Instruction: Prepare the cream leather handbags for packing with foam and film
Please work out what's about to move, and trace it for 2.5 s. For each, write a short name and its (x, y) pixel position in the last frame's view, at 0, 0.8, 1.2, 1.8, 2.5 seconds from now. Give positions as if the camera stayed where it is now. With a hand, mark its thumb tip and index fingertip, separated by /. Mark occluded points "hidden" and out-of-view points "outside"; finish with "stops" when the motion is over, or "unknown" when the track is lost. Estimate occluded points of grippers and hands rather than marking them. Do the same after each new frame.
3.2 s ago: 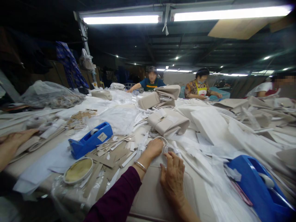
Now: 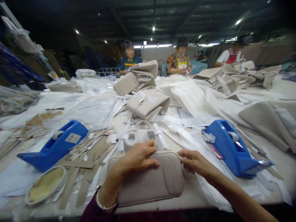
cream leather handbag with coiled straps: (146, 178) (150, 170) (149, 171) (147, 172) (143, 173)
right hand: (177, 157)/(174, 161) (161, 159)/(161, 158) unknown

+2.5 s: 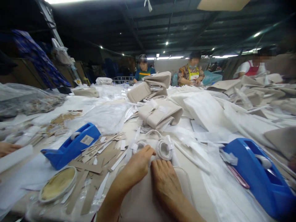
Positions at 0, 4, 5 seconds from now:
cream leather handbag with coiled straps: (153, 188) (161, 187) (157, 188)
left hand: (148, 156)/(157, 154) (142, 132)/(145, 128) (138, 126)/(138, 125)
right hand: (158, 170)/(152, 168) (155, 217)/(153, 214) (148, 137)/(151, 132)

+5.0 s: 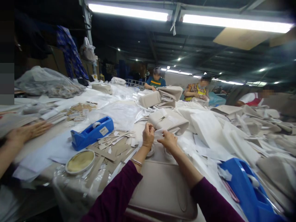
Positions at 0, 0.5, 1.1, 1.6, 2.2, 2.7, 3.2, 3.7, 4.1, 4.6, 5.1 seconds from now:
white translucent wrapping strip: (158, 134) (155, 135) (156, 169) (158, 171) (160, 170) (158, 188) (158, 196) (157, 197) (158, 198) (155, 200) (156, 189)
left hand: (153, 128)/(153, 127) (151, 126)/(154, 129) (164, 144)/(163, 145) (166, 145)/(164, 146) (156, 188)/(166, 185) (158, 190)/(167, 186) (158, 191)/(167, 186) (157, 191)/(166, 186) (157, 199)/(166, 188) (158, 199)/(165, 185) (151, 198)/(162, 192)
right hand: (159, 140)/(161, 136) (155, 140)/(155, 137) (159, 188)/(151, 188) (156, 205)/(149, 195) (159, 213)/(152, 203) outside outside outside outside outside (158, 183)/(154, 188)

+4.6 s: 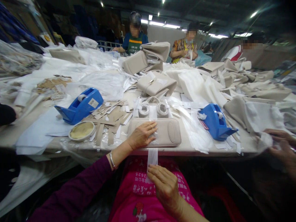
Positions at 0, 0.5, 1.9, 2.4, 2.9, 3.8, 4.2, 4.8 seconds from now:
white translucent wrapping strip: (153, 139) (153, 132) (155, 126) (158, 127) (158, 128) (154, 131) (152, 131) (152, 128)
piece of clear tape: hidden hidden hidden hidden (237, 134) (157, 120) (149, 129) hidden
right hand: (157, 177)/(146, 176) (154, 127)/(151, 131) (212, 110)/(208, 110) (232, 121)/(228, 119) (239, 137)/(236, 138) (167, 125)/(168, 130) (151, 120)/(152, 121) (150, 119)/(148, 113)

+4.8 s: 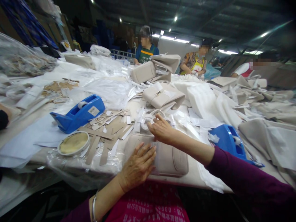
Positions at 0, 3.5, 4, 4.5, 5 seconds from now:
white translucent wrapping strip: (154, 149) hidden hidden hidden (151, 158)
small hang tag with string: hidden (49, 96) (47, 93) (64, 70) (147, 125)
left hand: (154, 166)/(158, 155) (10, 110)/(21, 112) (28, 74)/(31, 76) (57, 49)/(53, 49) (157, 97)/(149, 96)

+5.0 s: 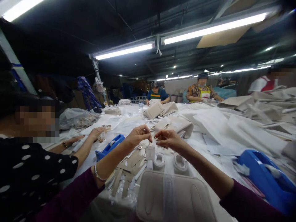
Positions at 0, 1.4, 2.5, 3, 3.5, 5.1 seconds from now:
small hang tag with string: (150, 152) (187, 166) (175, 148) (174, 148) (174, 145) (182, 139)
left hand: (154, 135)/(150, 134) (201, 141)/(201, 138) (172, 150)/(173, 150) (174, 151)/(173, 152) (173, 143)/(173, 144) (179, 146)/(182, 147)
right hand: (156, 143)/(155, 139) (190, 172)/(185, 154) (177, 145)/(178, 146) unknown

